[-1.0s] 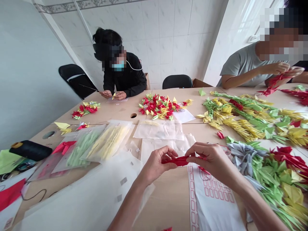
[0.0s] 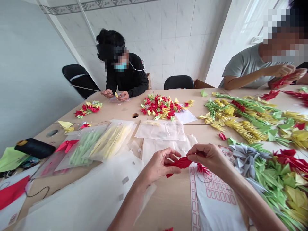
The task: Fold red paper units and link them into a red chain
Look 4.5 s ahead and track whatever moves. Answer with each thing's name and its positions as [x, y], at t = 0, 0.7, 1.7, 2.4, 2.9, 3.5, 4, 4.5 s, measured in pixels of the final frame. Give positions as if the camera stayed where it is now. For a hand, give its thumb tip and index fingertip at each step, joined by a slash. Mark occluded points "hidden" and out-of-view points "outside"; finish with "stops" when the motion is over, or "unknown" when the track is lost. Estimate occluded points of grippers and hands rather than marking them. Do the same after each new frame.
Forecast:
red folded paper chain: [182, 163] [181, 167] [178, 166] [180, 164] [180, 165] [178, 166] [176, 166] [173, 168]
left hand: [183, 169]/[181, 158] [186, 170]/[186, 161] [183, 170]/[181, 165] [182, 165]/[181, 162] [183, 174]/[180, 165] [182, 172]/[180, 169] [178, 172]/[177, 171] [174, 175]/[170, 176]
right hand: [188, 156]/[188, 160] [185, 159]/[184, 163] [192, 156]/[183, 152] [188, 155]/[188, 160] [187, 154]/[187, 159] [186, 156]/[184, 161] [182, 159]/[180, 163] [191, 165]/[183, 147]

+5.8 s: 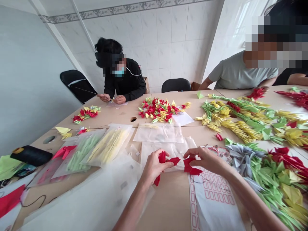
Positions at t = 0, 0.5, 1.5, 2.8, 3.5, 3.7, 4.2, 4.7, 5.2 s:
red folded paper chain: [174, 162] [175, 164] [175, 161] [174, 160] [173, 161] [173, 163] [173, 167] stops
left hand: [175, 164]/[170, 158] [176, 166]/[173, 160] [178, 162]/[172, 165] [176, 162]/[177, 156] [176, 162]/[175, 159] [176, 164]/[176, 161] [176, 168]/[176, 166] [175, 167]/[175, 165] [176, 171]/[176, 169]
right hand: [191, 163]/[185, 161] [182, 171]/[173, 150] [187, 160]/[179, 153] [188, 151]/[189, 158] [187, 153]/[188, 157] [187, 153]/[188, 158] [187, 156]/[190, 160] [187, 156]/[187, 161] [186, 158]/[188, 163]

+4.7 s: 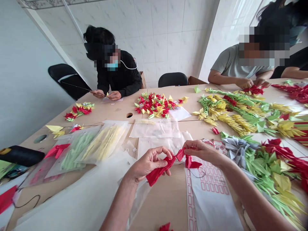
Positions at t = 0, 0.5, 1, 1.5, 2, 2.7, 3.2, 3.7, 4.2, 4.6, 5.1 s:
red folded paper chain: [169, 162] [169, 164] [170, 163] [171, 161] [174, 155] [176, 156] [177, 157] [176, 156] [175, 157] [173, 159] [172, 158]
left hand: [172, 162]/[171, 160] [172, 166]/[172, 164] [173, 167]/[173, 166] [173, 166]/[171, 165] [174, 160]/[172, 164] [175, 161]/[175, 166] [175, 162]/[174, 166] [174, 160]/[174, 165] [175, 163]/[176, 166] [176, 166]/[176, 162] [176, 165]/[174, 162]
right hand: [183, 151]/[183, 156] [183, 152]/[184, 158] [183, 151]/[183, 157] [182, 152]/[182, 158] [184, 148]/[187, 153] [185, 150]/[187, 155] [187, 151]/[190, 156] [185, 150]/[189, 156] [183, 153]/[186, 159] [184, 156]/[181, 155] [188, 147]/[187, 150]

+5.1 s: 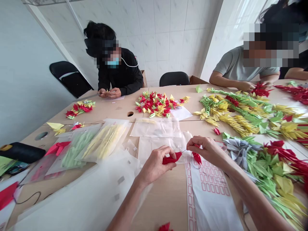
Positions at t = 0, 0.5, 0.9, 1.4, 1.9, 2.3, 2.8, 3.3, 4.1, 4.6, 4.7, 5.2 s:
left hand: [177, 165]/[175, 162] [177, 161]/[176, 160] [174, 162]/[174, 150] [173, 161]/[171, 152] [175, 163]/[172, 149] [172, 168]/[172, 163] [173, 169]/[173, 169] [175, 168]/[174, 168] [172, 173]/[177, 164] [175, 170]/[178, 164] [175, 170]/[179, 165] [179, 167]/[179, 162]
right hand: [189, 147]/[188, 151] [189, 147]/[189, 151] [189, 148]/[188, 152] [188, 151]/[187, 156] [176, 157]/[173, 154] [178, 157]/[179, 160] [181, 155]/[179, 161] [181, 153]/[179, 159] [183, 151]/[185, 155] [184, 151]/[184, 155] [184, 151]/[184, 155] [182, 150]/[184, 159]

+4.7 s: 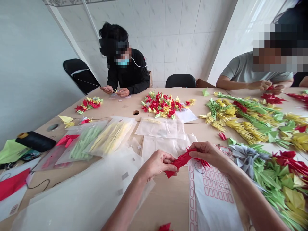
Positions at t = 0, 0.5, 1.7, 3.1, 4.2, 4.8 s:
red folded paper chain: [181, 160] [181, 161] [178, 159] [169, 154] [169, 157] [177, 162]
left hand: [179, 170]/[183, 166] [184, 168]/[183, 164] [182, 164]/[179, 165] [179, 158]/[176, 154] [179, 164]/[175, 151] [183, 167]/[181, 160]
right hand: [189, 153]/[189, 157] [188, 151]/[188, 160] [197, 148]/[190, 146] [181, 161]/[177, 154] [183, 153]/[184, 153] [188, 150]/[189, 150]

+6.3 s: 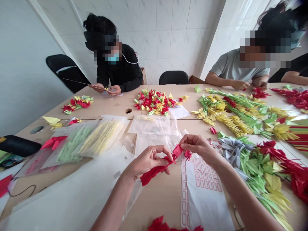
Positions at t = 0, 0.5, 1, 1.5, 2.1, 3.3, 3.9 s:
red folded paper chain: [166, 162] [167, 162] [168, 163] [167, 162] [168, 162] [169, 154] [178, 146]
left hand: [172, 163]/[172, 162] [172, 165]/[172, 162] [171, 164]/[170, 160] [171, 164]/[170, 160] [171, 164]/[170, 158] [173, 156]/[172, 157] [172, 153]/[176, 157]

